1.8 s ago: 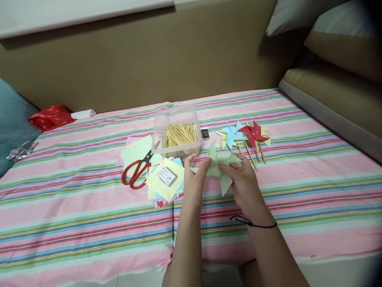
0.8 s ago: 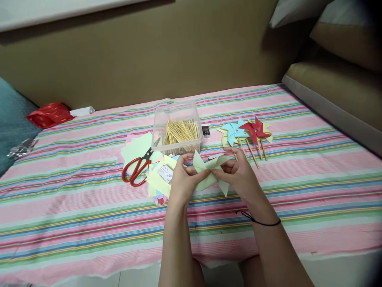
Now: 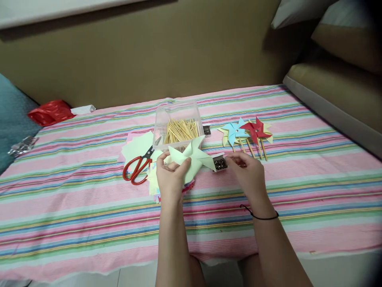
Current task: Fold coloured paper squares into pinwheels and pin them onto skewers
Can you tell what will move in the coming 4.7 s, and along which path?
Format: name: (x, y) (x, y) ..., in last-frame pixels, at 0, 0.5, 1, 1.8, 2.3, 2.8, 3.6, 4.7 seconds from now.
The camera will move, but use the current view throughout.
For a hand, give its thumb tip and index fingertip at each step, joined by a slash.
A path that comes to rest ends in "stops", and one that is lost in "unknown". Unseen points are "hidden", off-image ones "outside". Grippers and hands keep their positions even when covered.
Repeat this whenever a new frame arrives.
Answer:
pale green paper pinwheel: (191, 158) (188, 156) (195, 158) (203, 160) (207, 159) (208, 160) stops
metal thumbtack: hidden hidden (223, 160) (210, 160) (209, 165) (210, 163) hidden hidden
left hand: (192, 157)/(171, 152) (187, 156)/(170, 155) (195, 157)/(176, 155) (206, 161)/(187, 153) (210, 162)/(190, 150) (211, 162)/(191, 150) stops
right hand: (227, 158)/(227, 160) (217, 167)/(214, 172) (224, 158)/(226, 159) (215, 162)/(214, 161) (212, 163)/(210, 165) (214, 162)/(213, 163) (212, 166)/(215, 164) (213, 165)/(229, 147)

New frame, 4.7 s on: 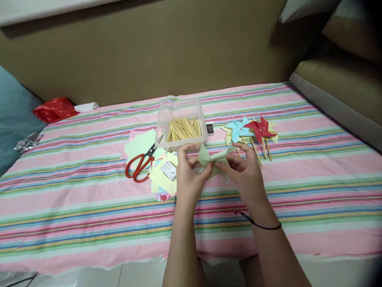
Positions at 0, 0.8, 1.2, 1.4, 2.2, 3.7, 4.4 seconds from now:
left hand: (214, 163)/(196, 148) (214, 163)/(199, 148) (214, 163)/(199, 148) (214, 163)/(198, 148) (215, 163)/(200, 149) (209, 155)/(196, 148) (218, 165)/(197, 148)

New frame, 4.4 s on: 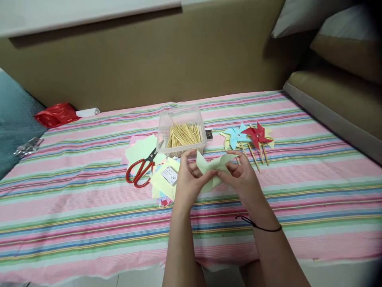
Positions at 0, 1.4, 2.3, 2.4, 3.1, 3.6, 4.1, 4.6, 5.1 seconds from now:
pale green paper pinwheel: (215, 169) (150, 170) (150, 171) (151, 170) (191, 177) (186, 170) (190, 165) (193, 168) (197, 171)
wooden skewer: hidden hidden (172, 107) (179, 102) (221, 174) (260, 167) (252, 174) (226, 175) (224, 178)
left hand: (218, 170)/(198, 153) (144, 170)/(136, 166) (145, 170)/(135, 165) (147, 169)/(137, 163) (190, 170)/(181, 154) (191, 159)/(186, 150) (196, 156)/(190, 149) (197, 160)/(189, 146) (201, 166)/(188, 145)
right hand: (217, 170)/(227, 154) (185, 132)/(182, 133) (173, 121)/(173, 125) (175, 116)/(174, 120) (224, 174)/(217, 177) (263, 163)/(259, 170) (256, 171)/(251, 168) (228, 180)/(219, 170) (226, 182)/(217, 174)

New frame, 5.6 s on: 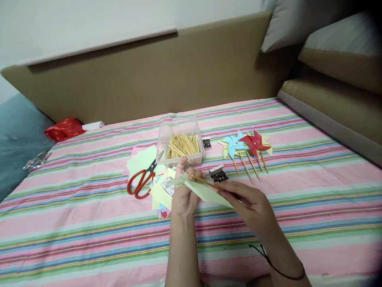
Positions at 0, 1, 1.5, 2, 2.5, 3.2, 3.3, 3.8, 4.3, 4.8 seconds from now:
pale green paper pinwheel: (191, 185) (191, 184) (188, 184) (188, 185) (188, 185) (188, 186) (188, 186) (188, 187) (192, 179) (217, 153)
wooden skewer: (218, 188) (217, 190) (216, 191) (217, 191) (218, 191) (217, 192) (218, 191) (217, 193) (216, 190) (231, 189)
left hand: (195, 178)/(184, 158) (194, 177)/(184, 158) (192, 177)/(179, 154) (194, 176)/(178, 153) (194, 177)/(178, 154) (189, 175)/(179, 158) (190, 177)/(179, 158) (188, 174)/(181, 161) (192, 177)/(183, 159) (201, 169)/(189, 159)
right hand: (221, 194)/(213, 186) (223, 192)/(210, 189) (223, 194)/(210, 189) (224, 193)/(210, 188) (223, 194)/(212, 189) (225, 197)/(213, 189) (225, 196)/(213, 188) (223, 196)/(212, 191) (223, 195)/(213, 191) (230, 180)/(224, 182)

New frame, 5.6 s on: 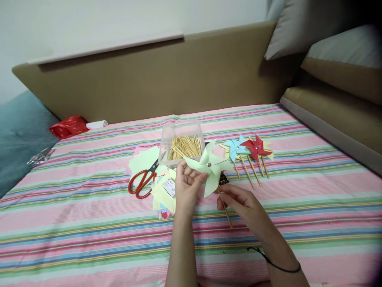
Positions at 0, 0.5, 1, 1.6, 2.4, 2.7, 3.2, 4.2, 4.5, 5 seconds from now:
pale green paper pinwheel: (209, 165) (210, 163) (207, 165) (202, 169) (201, 167) (201, 166) (200, 168) (218, 157) stops
wooden skewer: (222, 199) (224, 195) (223, 181) (223, 182) (222, 180) (222, 180) (222, 182) (232, 183) stops
metal thumbtack: (209, 165) (210, 163) hidden hidden hidden hidden hidden (218, 157) stops
left hand: (208, 173)/(193, 161) (203, 169)/(190, 160) (200, 170)/(188, 160) (201, 172)/(190, 165) (193, 168)/(194, 164) (195, 170)/(194, 166) (193, 169)/(194, 166) (202, 168)/(199, 165) (189, 169)/(186, 166) (176, 181)/(163, 177)
right hand: (221, 192)/(214, 194) (223, 189)/(217, 190) (227, 186)/(224, 184) (229, 185)/(225, 182) (228, 186)/(225, 182) (229, 185)/(225, 181) (228, 186)/(224, 182) (235, 181)/(228, 181) stops

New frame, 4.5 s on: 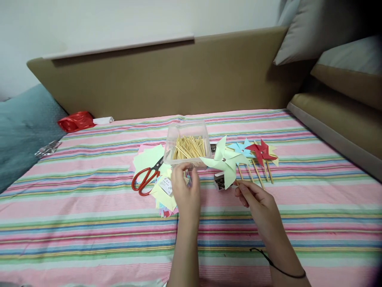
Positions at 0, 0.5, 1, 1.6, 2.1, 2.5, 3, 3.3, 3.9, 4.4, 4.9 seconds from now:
pale green paper pinwheel: (224, 159) (222, 159) (221, 160) (226, 156) (184, 148) (199, 142) (252, 144) (250, 147) stops
wooden skewer: (238, 186) (237, 186) (236, 186) (229, 191) (207, 176) (220, 177) (261, 171) (259, 173) stops
metal thumbtack: (224, 159) (222, 159) (221, 160) (226, 156) (184, 148) (199, 142) (253, 143) (251, 147) stops
small flat white labelled box: (167, 187) (171, 184) (172, 186) (175, 189) (175, 189) (175, 189) (175, 189) (175, 189) (175, 189) (170, 185) (176, 189)
left hand: (194, 169)/(192, 166) (180, 180)/(167, 176) (185, 178)/(174, 171) (233, 178)/(236, 186) (202, 164)/(204, 166) (223, 173)/(219, 165) (221, 175)/(220, 171) (223, 176)/(222, 172) (222, 176)/(220, 171) (176, 176)/(175, 171) (185, 196)/(167, 173)
right hand: (240, 183)/(234, 184) (238, 183)/(232, 184) (237, 183)/(233, 186) (229, 183)/(224, 185) (218, 193)/(215, 193) (227, 188)/(224, 186) (265, 185)/(264, 186) (264, 183)/(260, 185) (262, 183)/(260, 186) (257, 183)/(255, 181) (192, 186)/(188, 182)

